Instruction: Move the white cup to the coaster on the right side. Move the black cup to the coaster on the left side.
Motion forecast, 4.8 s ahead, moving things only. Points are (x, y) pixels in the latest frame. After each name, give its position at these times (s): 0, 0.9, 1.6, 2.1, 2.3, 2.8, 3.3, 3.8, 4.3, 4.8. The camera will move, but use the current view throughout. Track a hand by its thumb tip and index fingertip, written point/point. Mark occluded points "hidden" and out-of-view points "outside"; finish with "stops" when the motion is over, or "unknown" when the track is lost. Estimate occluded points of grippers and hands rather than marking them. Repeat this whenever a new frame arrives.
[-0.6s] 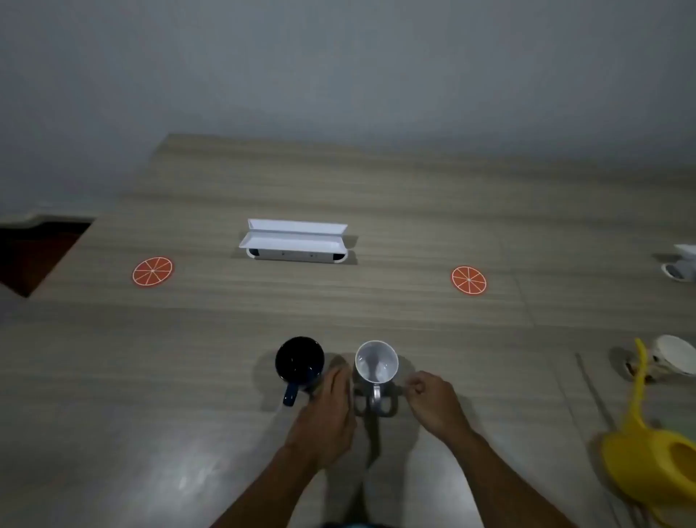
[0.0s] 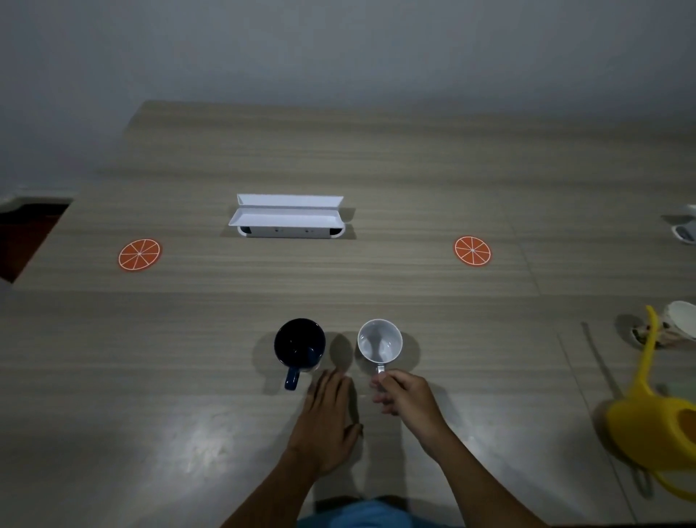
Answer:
white cup: (380, 345) (468, 286) (492, 230) (489, 235) (486, 236) stops
left hand: (358, 420)/(347, 373) (415, 336)/(400, 301) (425, 314)/(407, 286) (424, 315)/(408, 287) (425, 315)/(408, 286) (425, 314)/(409, 286) (424, 314)/(408, 286) (419, 317)/(405, 293) (359, 402)/(351, 370) (304, 416)/(295, 390)
right hand: (382, 378)/(373, 385) (463, 319)/(453, 317) (493, 258)/(485, 254) (492, 261)/(485, 257) (490, 263)/(483, 259) (491, 261)/(484, 255) (491, 260)/(484, 255) (478, 300)/(480, 290) (380, 384)/(385, 349) (366, 399)/(380, 362)

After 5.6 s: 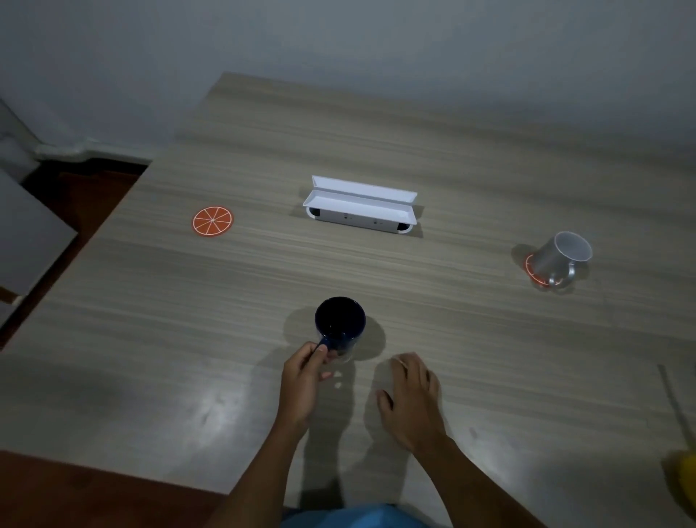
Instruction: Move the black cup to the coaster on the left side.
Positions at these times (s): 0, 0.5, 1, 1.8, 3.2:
black cup: (340, 324) (222, 261) (198, 215) (205, 198) (202, 199)
left hand: (323, 348)/(332, 358) (206, 284)/(210, 294) (183, 236)/(186, 244) (193, 220)/(193, 223) (188, 216)/(192, 221)
right hand: (380, 387)/(391, 359) (260, 335)/(282, 297) (262, 341)/(284, 305) stops

